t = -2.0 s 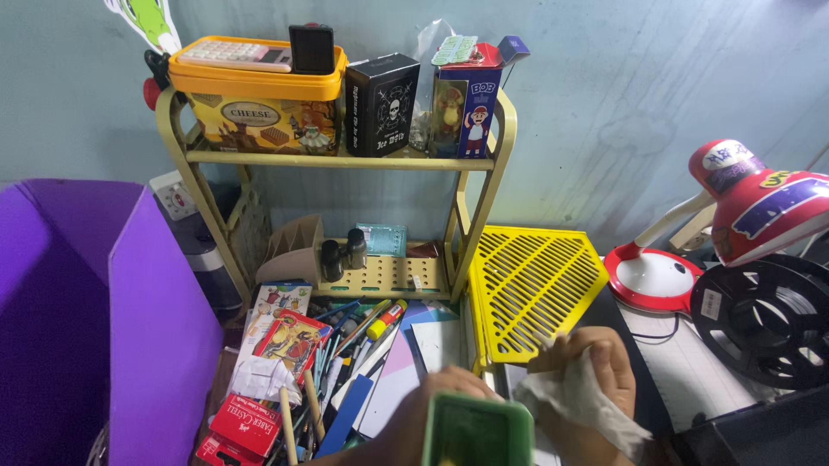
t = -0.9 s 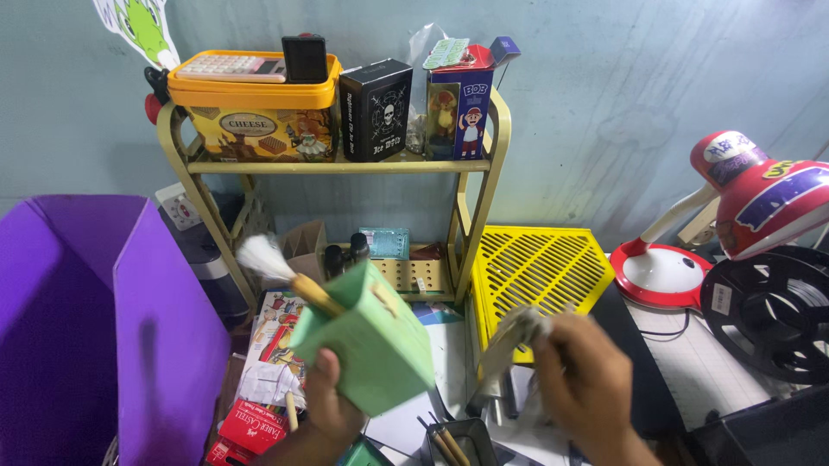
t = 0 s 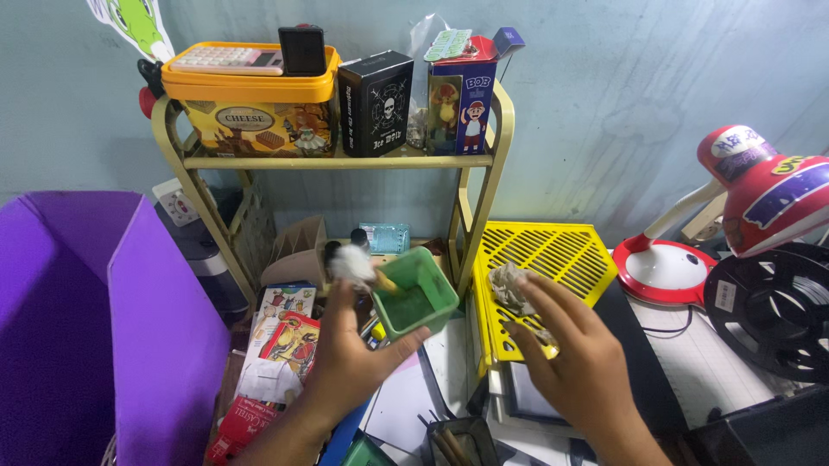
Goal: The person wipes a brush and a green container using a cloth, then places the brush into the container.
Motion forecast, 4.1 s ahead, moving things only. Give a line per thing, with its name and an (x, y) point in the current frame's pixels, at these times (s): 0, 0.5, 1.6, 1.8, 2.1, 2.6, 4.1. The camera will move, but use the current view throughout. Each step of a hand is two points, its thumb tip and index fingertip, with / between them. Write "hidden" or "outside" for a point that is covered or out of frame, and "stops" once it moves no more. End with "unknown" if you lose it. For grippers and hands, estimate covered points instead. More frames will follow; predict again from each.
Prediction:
green square container: (414, 293) (411, 321) (381, 264) (379, 259) (391, 256) (406, 255) (406, 255)
fluffy white-bristled brush: (370, 272) (410, 360) (364, 258) (363, 258) (373, 253) (394, 250) (394, 250)
left hand: (420, 328)/(381, 271) (433, 355)/(410, 279) (322, 326)/(324, 268) (333, 325)/(328, 271) (315, 324)/(319, 270) (298, 341)/(306, 278) (309, 372)/(301, 314)
right hand: (513, 328)/(524, 283) (464, 357)/(467, 338) (410, 273)/(411, 269) (411, 273)/(408, 257) (426, 289)/(433, 268) (395, 290)/(415, 249) (426, 356)/(418, 331)

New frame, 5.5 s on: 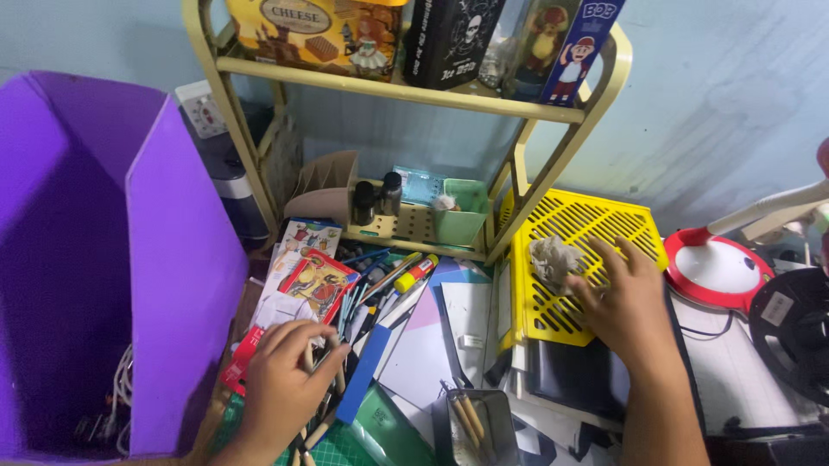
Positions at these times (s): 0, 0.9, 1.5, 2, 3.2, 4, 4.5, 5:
grey-white wiping cloth: (560, 265) (570, 288) (478, 357) (382, 409) (414, 372) (483, 236) (450, 252) (478, 264)
thin wooden-handled brush with dark tip: hidden (334, 346) (330, 332) hidden (416, 415) (484, 266) (480, 247) (491, 246)
left hand: (344, 351)/(328, 328) (300, 340)/(330, 346) (319, 352)/(342, 364) (386, 455)/(395, 455) (390, 451)/(395, 440) (470, 320)/(478, 316) (444, 301)/(445, 303) (451, 300)/(454, 277)
right hand: (575, 270)/(595, 239) (591, 335)/(581, 312) (561, 389)/(566, 376) (422, 424)/(401, 418) (418, 416)/(405, 399) (486, 271)/(477, 257) (455, 273)/(443, 261) (463, 276)/(461, 235)

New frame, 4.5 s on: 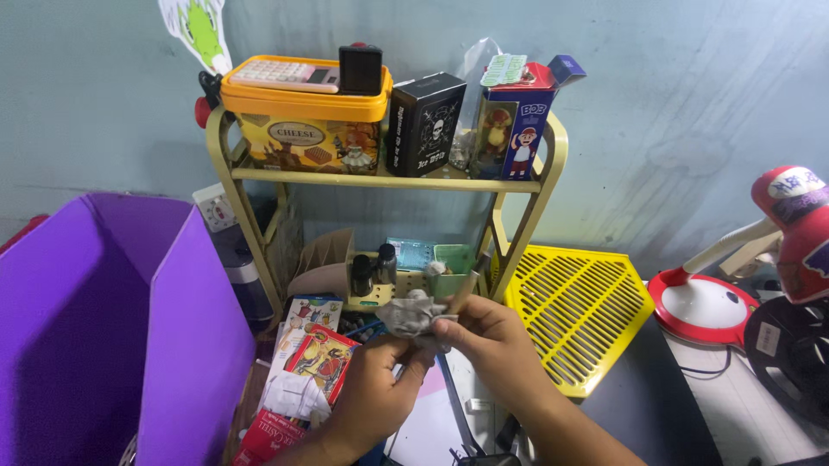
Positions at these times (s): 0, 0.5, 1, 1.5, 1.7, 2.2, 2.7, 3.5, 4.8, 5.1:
grey-white wiping cloth: (413, 317) (416, 326) (471, 311) (627, 260) (492, 305) (483, 316) (451, 339) (444, 366) (455, 367) (434, 369)
thin wooden-handled brush with dark tip: (457, 303) (462, 303) (502, 343) (451, 306) (474, 319) (480, 326) (422, 333) (427, 356) (359, 321) (409, 344)
left hand: (430, 354)/(432, 355) (433, 353)/(433, 332) (465, 383)/(451, 375) (432, 356)/(420, 359) (441, 365)/(440, 367) (456, 371)/(446, 376) (435, 352)/(433, 315) (429, 371)/(427, 351) (345, 325)/(346, 292) (432, 361)/(421, 347)
right hand: (438, 328)/(427, 318) (443, 330)/(439, 294) (483, 323)/(474, 289) (659, 267)/(655, 259) (503, 316)/(498, 297) (514, 323)/(484, 315) (458, 357)/(445, 328) (445, 389)/(450, 355) (467, 353)/(464, 320) (450, 373)/(440, 345)

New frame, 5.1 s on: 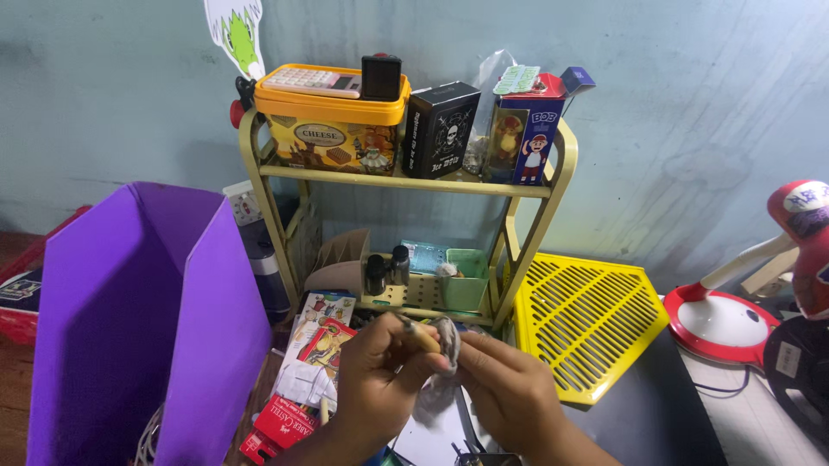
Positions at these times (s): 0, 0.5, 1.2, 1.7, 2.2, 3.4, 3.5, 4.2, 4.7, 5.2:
grey-white wiping cloth: (442, 362) (477, 381) (446, 378) (461, 388) (471, 398) (464, 394) (470, 376) (493, 374) (447, 409) (465, 377)
thin wooden-handled brush with dark tip: (420, 337) (469, 375) (441, 344) (427, 373) (462, 364) (432, 339) (429, 342) (443, 361) (445, 373) (440, 383)
left hand: (441, 354)/(430, 340) (453, 379)/(465, 362) (446, 363)/(436, 346) (455, 396)/(438, 373) (463, 387)/(449, 359) (446, 364)/(439, 341) (446, 362)/(433, 347) (433, 339)/(453, 331) (422, 371)/(444, 359) (420, 368)/(450, 359)
right hand: (458, 368)/(449, 339) (482, 396)/(494, 363) (459, 378)/(451, 339) (439, 434)/(447, 360) (458, 406)/(453, 381) (473, 394)/(464, 362) (486, 389)/(480, 348) (517, 364)/(530, 347) (455, 412)/(451, 396) (476, 399)/(466, 368)

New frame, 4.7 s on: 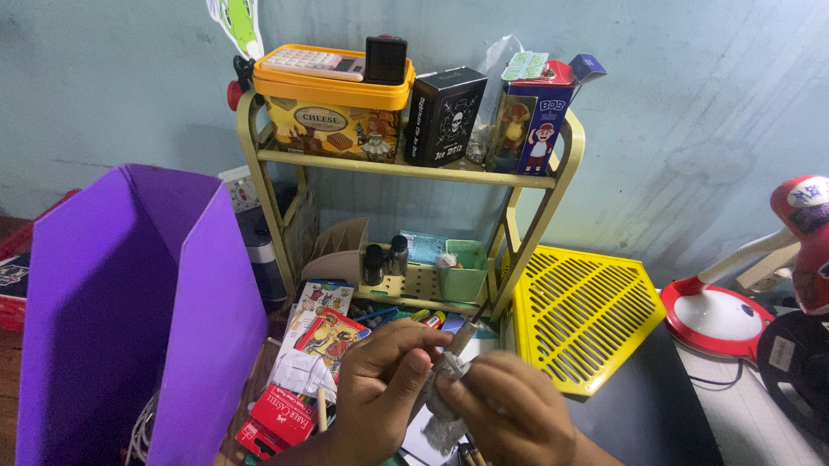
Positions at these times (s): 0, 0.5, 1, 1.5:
grey-white wiping cloth: (447, 395) (466, 363) (495, 356) (462, 374)
left hand: (422, 357)/(444, 345) (420, 354)/(449, 345) (424, 337)/(449, 333) (438, 335)/(462, 333)
right hand: (454, 397)/(451, 382) (475, 385)/(467, 354) (512, 346)/(531, 328) (479, 344)/(488, 330)

